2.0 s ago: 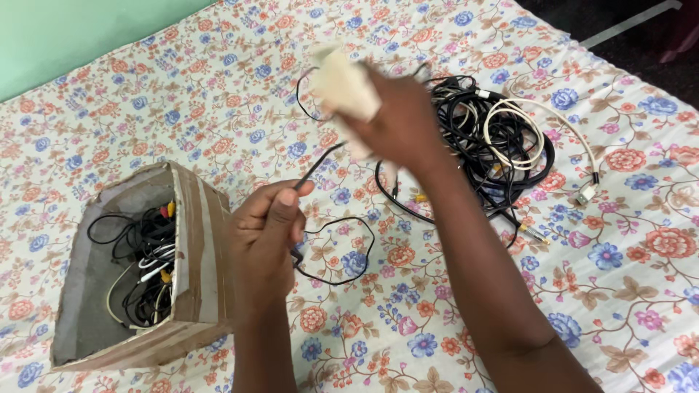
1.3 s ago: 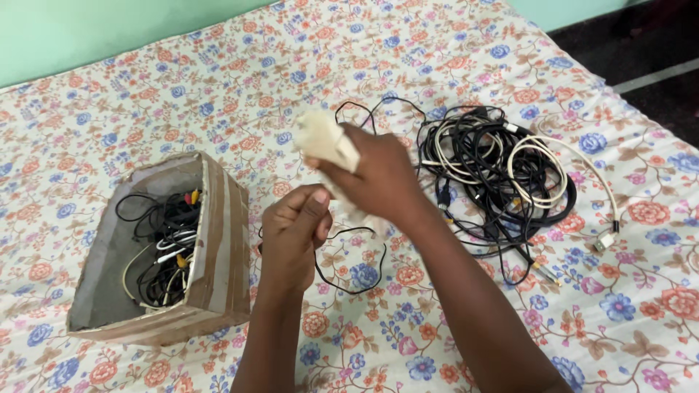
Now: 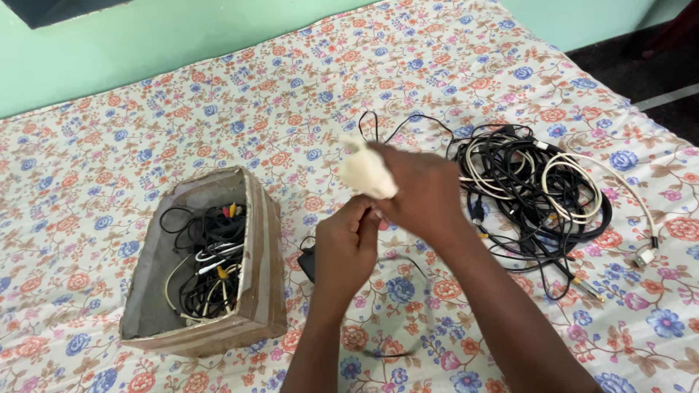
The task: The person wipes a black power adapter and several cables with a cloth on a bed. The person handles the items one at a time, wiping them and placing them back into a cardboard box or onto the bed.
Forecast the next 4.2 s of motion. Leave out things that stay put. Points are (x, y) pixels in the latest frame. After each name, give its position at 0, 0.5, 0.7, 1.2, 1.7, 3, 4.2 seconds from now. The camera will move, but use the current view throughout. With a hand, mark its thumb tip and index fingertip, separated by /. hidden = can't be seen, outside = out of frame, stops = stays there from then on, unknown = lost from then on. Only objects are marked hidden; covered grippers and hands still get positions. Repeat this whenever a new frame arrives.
cream cloth: (366, 170) (350, 202) (410, 141) (355, 190) (408, 150) (447, 118) (379, 199)
black power adapter with cord: (309, 262) (302, 257) (335, 266) (341, 269) (300, 259) (340, 273) (334, 268)
left hand: (375, 210)/(377, 201) (353, 210)/(362, 211) (336, 212)/(347, 206) (349, 206)/(361, 204) (355, 211)/(363, 207) (350, 211)/(366, 207) (324, 207)/(333, 205)
right hand: (380, 184)/(387, 143) (372, 207)/(381, 166) (394, 153)/(409, 139) (354, 209)/(355, 172) (398, 168)/(420, 136) (422, 142)/(443, 110) (375, 219)/(370, 185)

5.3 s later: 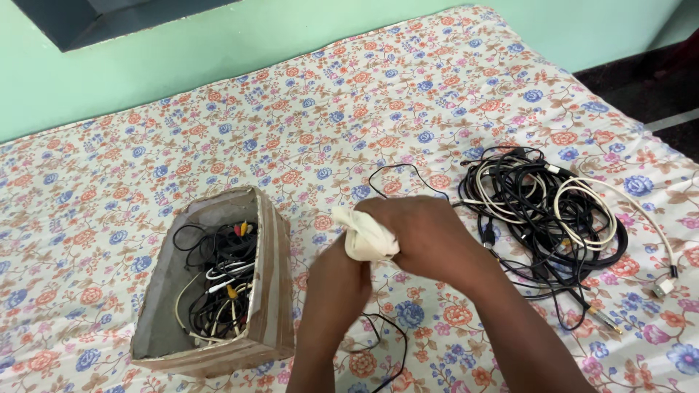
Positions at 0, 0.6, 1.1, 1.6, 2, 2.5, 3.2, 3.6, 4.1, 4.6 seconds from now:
cream cloth: (367, 236) (497, 176) (398, 180) (363, 214) (430, 161) (394, 187) (395, 185) (418, 162) (373, 192) (436, 165)
black power adapter with cord: (369, 317) (339, 295) (351, 295) (369, 304) (357, 297) (365, 303) (326, 280) (319, 283) (319, 284) (356, 300)
left hand: (368, 247)/(370, 232) (330, 226)/(336, 222) (357, 236)/(368, 231) (368, 239)/(380, 241) (367, 236)/(380, 236) (376, 244)/(389, 241) (392, 249)/(403, 250) (388, 238)/(401, 221) (384, 247)/(399, 245) (356, 228)/(356, 215)
right hand: (391, 242)/(359, 211) (474, 174)/(499, 147) (395, 183)/(399, 167) (377, 213)/(387, 180) (408, 167)/(422, 149) (374, 198)/(391, 167) (393, 194)/(403, 161) (406, 161)/(415, 155) (372, 199)/(373, 186) (420, 162)/(430, 148)

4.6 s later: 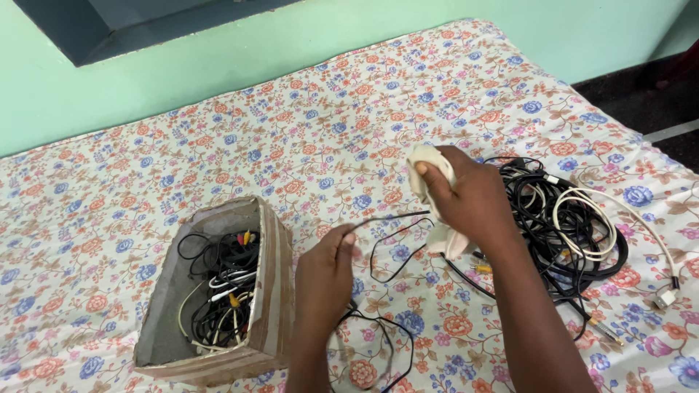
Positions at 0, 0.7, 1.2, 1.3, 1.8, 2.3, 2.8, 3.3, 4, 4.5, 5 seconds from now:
cream cloth: (433, 170) (434, 167) (373, 202) (402, 183) (393, 190) (442, 163) (384, 200) (499, 153) (451, 162) (367, 230) (447, 160)
black power adapter with cord: (353, 306) (361, 311) (315, 288) (371, 312) (315, 287) (343, 298) (316, 288) (338, 296) (330, 291) (308, 290) (326, 294)
left hand: (353, 234)/(354, 220) (361, 241)/(374, 237) (378, 247)/(389, 247) (369, 246)/(380, 243) (377, 243)/(385, 243) (341, 245)/(355, 242) (386, 245)/(394, 241) (334, 237)/(347, 231) (304, 243)/(317, 234) (368, 254)/(379, 257) (307, 245)/(317, 238)
right hand: (416, 168)/(426, 153) (427, 155)/(438, 148) (372, 209)/(371, 170) (402, 184)/(402, 151) (408, 186)/(411, 152) (423, 156)/(428, 132) (370, 212)/(383, 168) (508, 113)/(516, 101) (435, 147)/(449, 130) (357, 246)/(359, 201) (421, 164)/(432, 144)

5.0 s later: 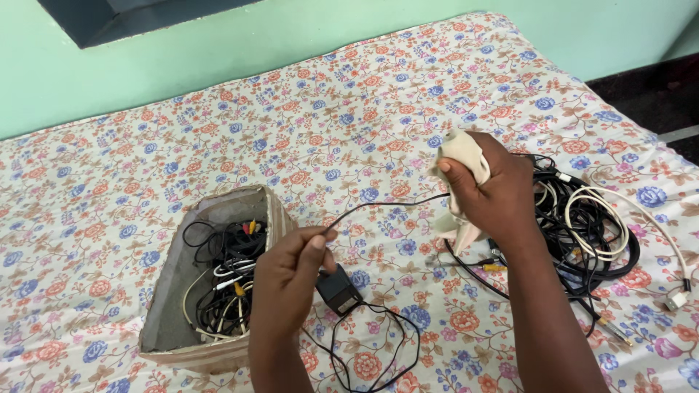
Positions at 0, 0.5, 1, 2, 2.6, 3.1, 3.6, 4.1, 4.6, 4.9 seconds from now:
cream cloth: (463, 159) (415, 204) (487, 191) (555, 199) (510, 222) (384, 217) (432, 198) (526, 233) (375, 243) (472, 206)
black power adapter with cord: (337, 290) (322, 288) (356, 298) (347, 292) (338, 289) (322, 284) (381, 311) (337, 289) (360, 304) (338, 289)
left hand: (319, 241)/(329, 234) (399, 243)/(381, 209) (357, 227)/(368, 216) (344, 226)/(355, 213) (321, 236)/(332, 221) (387, 252)/(395, 250) (392, 246)/(388, 230) (289, 226)/(310, 227) (351, 233)/(364, 236) (288, 224)/(307, 224)
right hand: (437, 162)/(448, 143) (395, 219)/(403, 179) (488, 136)/(544, 94) (543, 189)/(545, 127) (488, 194)/(477, 156) (406, 254)/(373, 209) (431, 226)/(406, 188) (500, 203)/(496, 156) (381, 260)/(374, 188) (459, 211)/(450, 167)

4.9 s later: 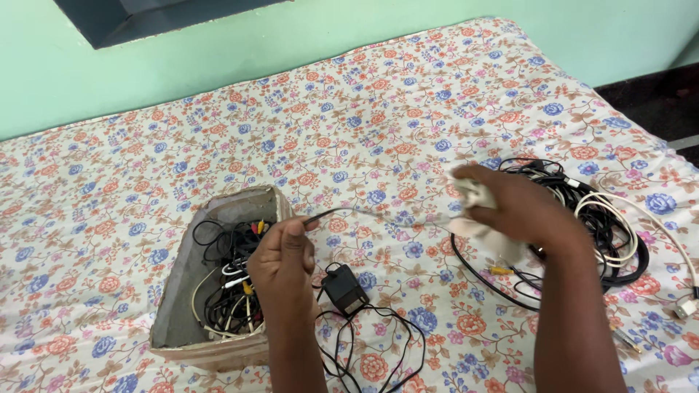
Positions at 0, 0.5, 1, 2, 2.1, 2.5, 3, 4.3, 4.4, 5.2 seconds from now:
cream cloth: (478, 207) (404, 249) (438, 213) (411, 223) (461, 215) (511, 181) (508, 196) (566, 217) (559, 212) (481, 218)
black power adapter with cord: (344, 289) (373, 305) (357, 300) (377, 310) (371, 309) (377, 309) (367, 305) (343, 289) (343, 289) (342, 248)
left hand: (295, 224)/(314, 224) (365, 238)/(382, 241) (360, 229)/(342, 203) (402, 244)/(382, 226) (389, 242)/(384, 243) (385, 235)/(380, 244) (374, 234)/(370, 242) (315, 245)/(321, 229) (312, 253)/(308, 246) (337, 237)/(326, 242)
right hand: (464, 213)/(456, 168) (408, 254)/(388, 195) (439, 227)/(416, 188) (422, 236)/(400, 197) (453, 227)/(437, 177) (480, 205)/(509, 136) (475, 187)/(493, 129) (534, 187)/(540, 152) (527, 180)/(534, 140) (455, 199)/(455, 154)

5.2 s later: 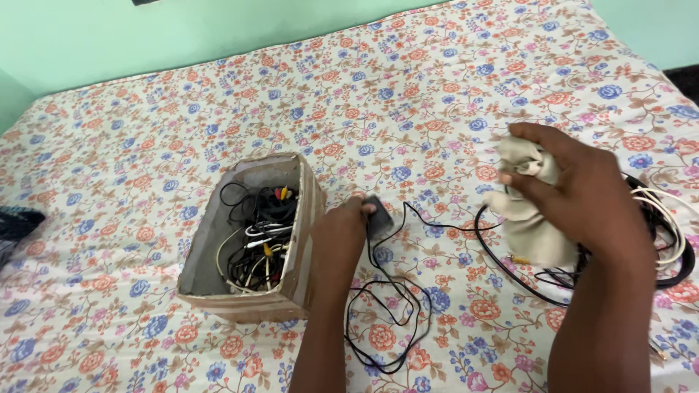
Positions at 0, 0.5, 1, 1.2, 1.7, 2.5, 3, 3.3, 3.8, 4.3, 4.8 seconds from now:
cream cloth: (530, 205) (455, 295) (444, 293) (440, 293) (475, 277) (462, 284) (462, 283) (461, 283) (481, 272) (389, 250) (438, 296)
black power adapter with cord: (377, 218) (407, 191) (426, 195) (426, 194) (495, 181) (458, 202) (462, 203) (462, 203) (424, 250) (378, 186) (377, 193)
left hand: (372, 207)/(360, 210) (416, 238)/(385, 215) (423, 252)/(394, 249) (414, 246)/(390, 243) (419, 246)/(426, 226) (421, 248)/(407, 254) (415, 240)/(396, 233) (419, 244)/(403, 239) (416, 263)/(423, 207) (370, 196)/(378, 180) (366, 199)/(376, 177)
right hand: (504, 182)/(512, 133) (471, 206)/(412, 166) (460, 222)/(437, 158) (460, 225)/(444, 156) (511, 224)/(519, 132) (481, 250)/(490, 150) (483, 243)/(496, 149) (482, 244)/(497, 152) (452, 265)/(473, 146) (393, 259)/(392, 199) (444, 301)/(419, 267)

